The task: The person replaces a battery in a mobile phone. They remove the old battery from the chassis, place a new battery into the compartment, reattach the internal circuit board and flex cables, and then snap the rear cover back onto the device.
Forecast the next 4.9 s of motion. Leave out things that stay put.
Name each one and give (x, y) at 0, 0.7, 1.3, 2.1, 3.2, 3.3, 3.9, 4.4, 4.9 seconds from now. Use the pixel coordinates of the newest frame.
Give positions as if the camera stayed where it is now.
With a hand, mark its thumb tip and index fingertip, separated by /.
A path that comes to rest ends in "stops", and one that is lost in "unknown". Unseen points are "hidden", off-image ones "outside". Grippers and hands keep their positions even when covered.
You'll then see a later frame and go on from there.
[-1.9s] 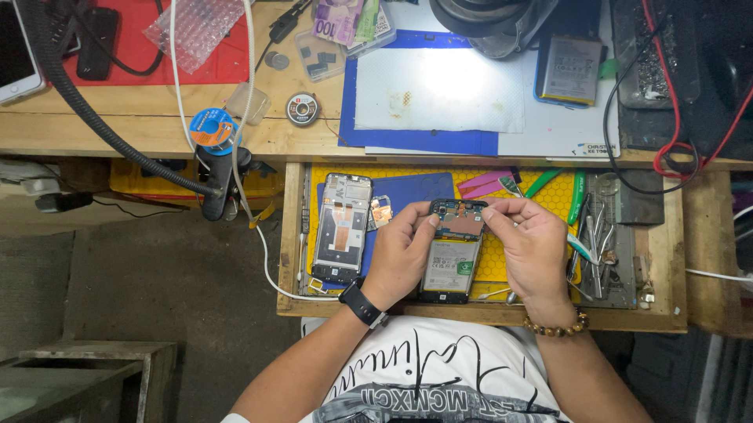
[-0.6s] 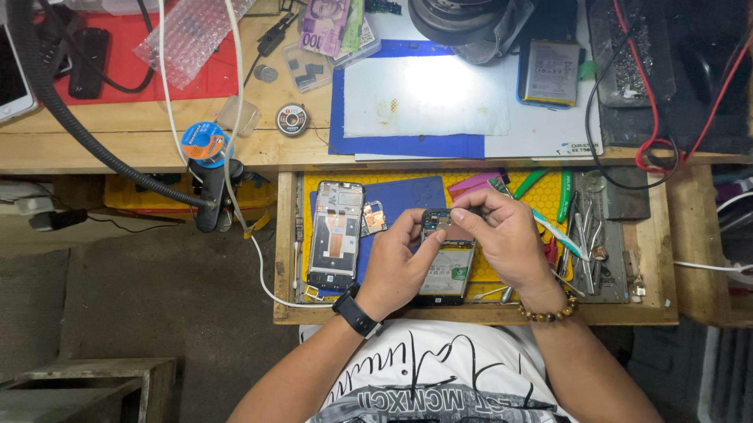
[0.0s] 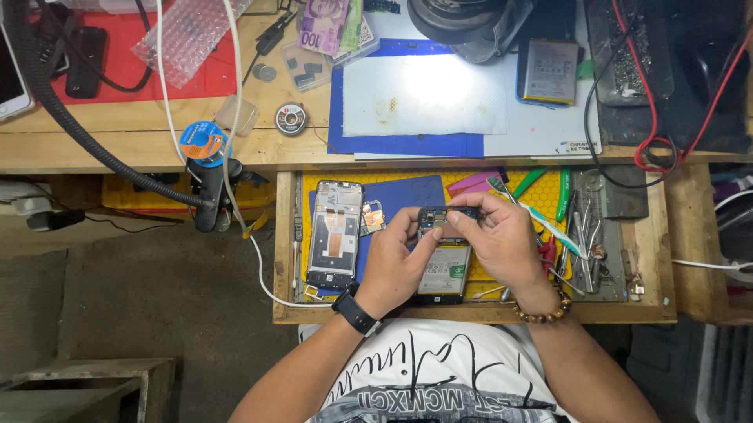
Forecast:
black Realme smartphone with open back: (445, 255) (432, 238) (435, 240) (425, 236) (425, 236) (425, 236) (432, 229) (433, 177) (430, 166)
left hand: (438, 232)/(432, 220) (414, 208)/(407, 204) (415, 262)/(413, 228) (406, 243)/(404, 232) (409, 243)/(403, 234) (409, 242)/(404, 234) (422, 230)/(413, 218) (426, 158)/(420, 148) (422, 151)/(412, 140)
right hand: (452, 217)/(449, 204) (439, 258)/(474, 211) (444, 278)/(446, 226) (450, 249)/(445, 240) (449, 246)/(444, 237) (447, 246)/(446, 237) (454, 232)/(459, 223) (454, 171)/(457, 151) (449, 167)/(457, 149)

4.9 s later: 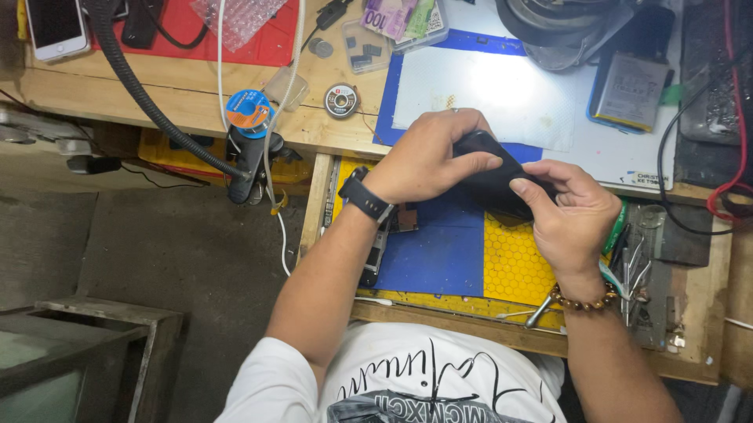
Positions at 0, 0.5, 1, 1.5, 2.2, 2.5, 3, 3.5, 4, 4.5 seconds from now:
black Realme smartphone with open back: (499, 179) (505, 172) (513, 176) (511, 177) (500, 186) (499, 172) (507, 158) (486, 153) stops
silver precision screwdriver: (542, 309) (542, 309) (542, 309) (542, 309) (542, 309) (542, 309) (542, 309) (542, 309) (542, 309) (582, 307)
left hand: (497, 162)/(486, 147) (496, 168)/(487, 155) (500, 172)/(488, 160) (498, 173)/(488, 161) (495, 177)/(499, 147) (466, 150)/(501, 123) (473, 132)/(537, 115) (448, 115)/(526, 129) (447, 117)/(518, 120) (447, 115)/(514, 116)
right hand: (518, 182)/(531, 164) (521, 185)/(530, 174) (523, 189)/(531, 176) (521, 189)/(530, 177) (525, 191)/(540, 162) (522, 184)/(537, 158) (529, 176)/(545, 156) (529, 187)/(538, 167) (574, 297)/(579, 303) (590, 282)/(594, 274)

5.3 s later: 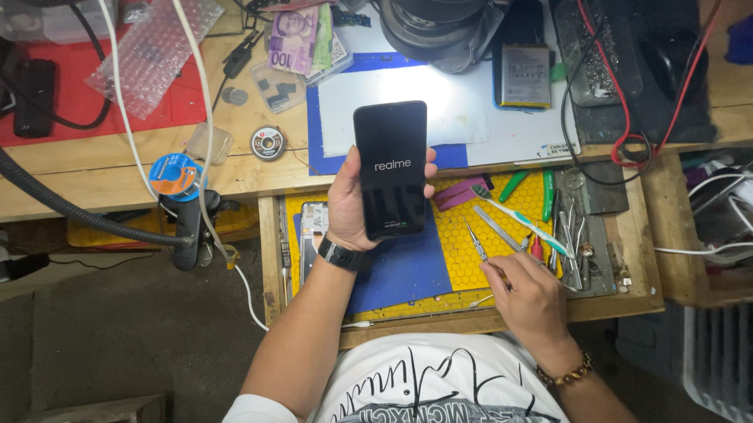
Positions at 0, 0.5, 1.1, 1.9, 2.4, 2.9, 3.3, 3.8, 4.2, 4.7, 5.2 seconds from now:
black Realme smartphone with open back: (393, 169) (395, 171) (395, 170) (396, 174) (399, 177) (398, 176) (393, 189) (393, 217) (392, 217) (388, 212) (388, 212)
left hand: (351, 145)/(409, 131) (351, 146)/(410, 132) (351, 145)/(411, 131) (352, 146)/(413, 132) (356, 148)/(417, 135) (355, 149)/(420, 137) (350, 162)/(413, 145) (354, 192)/(413, 178) (351, 192)/(412, 181) (346, 185)/(411, 178) (344, 186)/(409, 177)
right hand: (483, 269)/(491, 263) (473, 279)/(486, 260) (470, 282)/(485, 268) (468, 284)/(485, 273) (467, 285)/(488, 276) (470, 282)/(490, 274) (472, 282)/(495, 275) (476, 278)/(494, 271) (434, 233)/(448, 187) (405, 286)/(437, 188) (403, 282)/(438, 190)

